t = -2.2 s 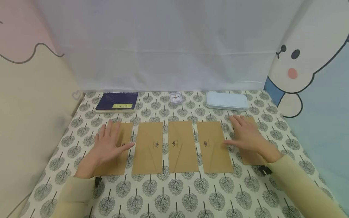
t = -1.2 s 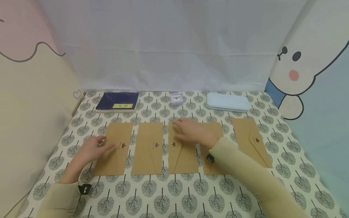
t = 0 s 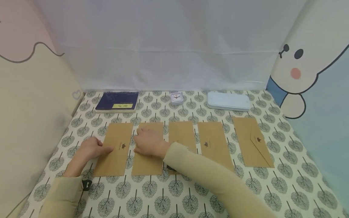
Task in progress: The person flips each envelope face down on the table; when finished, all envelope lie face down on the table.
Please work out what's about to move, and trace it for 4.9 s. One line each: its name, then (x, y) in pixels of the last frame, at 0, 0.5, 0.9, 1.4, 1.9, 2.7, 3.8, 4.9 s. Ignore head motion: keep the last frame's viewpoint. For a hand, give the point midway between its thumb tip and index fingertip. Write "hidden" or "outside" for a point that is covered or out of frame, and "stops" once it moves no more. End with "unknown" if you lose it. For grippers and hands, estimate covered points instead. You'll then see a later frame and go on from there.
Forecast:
brown paper envelope: (114, 149) (114, 149) (114, 149) (114, 147) (114, 146) (120, 143) (120, 141) (117, 148)
left hand: (105, 150) (105, 150) (105, 150) (101, 143) (103, 137) (120, 140) (114, 139) (107, 147)
right hand: (135, 147) (130, 153) (130, 153) (130, 152) (127, 151) (116, 138) (126, 139) (128, 149)

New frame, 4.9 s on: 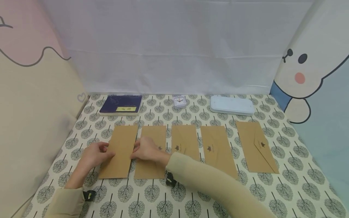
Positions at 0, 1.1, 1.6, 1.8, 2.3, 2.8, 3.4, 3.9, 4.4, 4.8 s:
left hand: (110, 149) (114, 147) (135, 155) (137, 158) (139, 159) (142, 157) (143, 155) (139, 154) (141, 143) (151, 140)
right hand: (131, 152) (136, 149) (154, 150) (159, 153) (166, 158) (165, 158) (165, 159) (165, 159) (155, 154) (153, 143)

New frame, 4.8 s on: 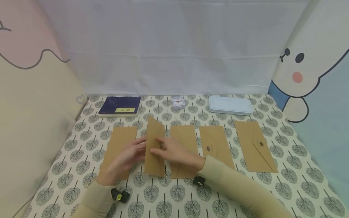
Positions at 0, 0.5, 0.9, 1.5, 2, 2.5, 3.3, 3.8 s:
left hand: (149, 140) (156, 142) (151, 142) (151, 144) (149, 147) (145, 152) (149, 148) (166, 155)
right hand: (152, 143) (153, 137) (154, 137) (161, 138) (164, 143) (164, 150) (166, 151) (182, 148)

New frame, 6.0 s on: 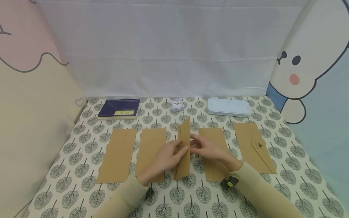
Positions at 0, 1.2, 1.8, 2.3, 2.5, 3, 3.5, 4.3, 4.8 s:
left hand: (185, 143) (171, 143) (169, 158) (171, 159) (174, 157) (192, 158) (199, 160) (204, 162) (205, 162)
right hand: (185, 143) (188, 149) (189, 153) (189, 152) (191, 149) (212, 147) (225, 151) (226, 150) (227, 148)

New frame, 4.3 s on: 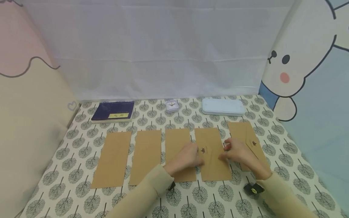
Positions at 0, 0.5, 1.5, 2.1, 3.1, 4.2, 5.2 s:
left hand: (199, 162) (200, 162) (212, 142) (204, 137) (199, 145) (206, 152) (238, 157)
right hand: (221, 150) (222, 147) (208, 147) (210, 147) (215, 149) (221, 148) (251, 145)

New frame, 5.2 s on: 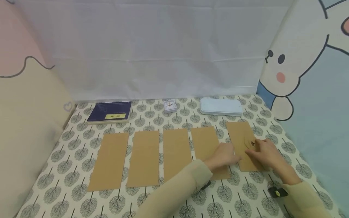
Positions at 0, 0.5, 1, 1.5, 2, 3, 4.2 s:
brown paper envelope: (246, 146) (246, 146) (247, 144) (248, 143) (243, 139) (241, 145) (240, 150)
left hand: (236, 157) (238, 156) (238, 155) (243, 151) (250, 145) (241, 147) (233, 158)
right hand: (250, 145) (252, 145) (256, 142) (258, 140) unknown

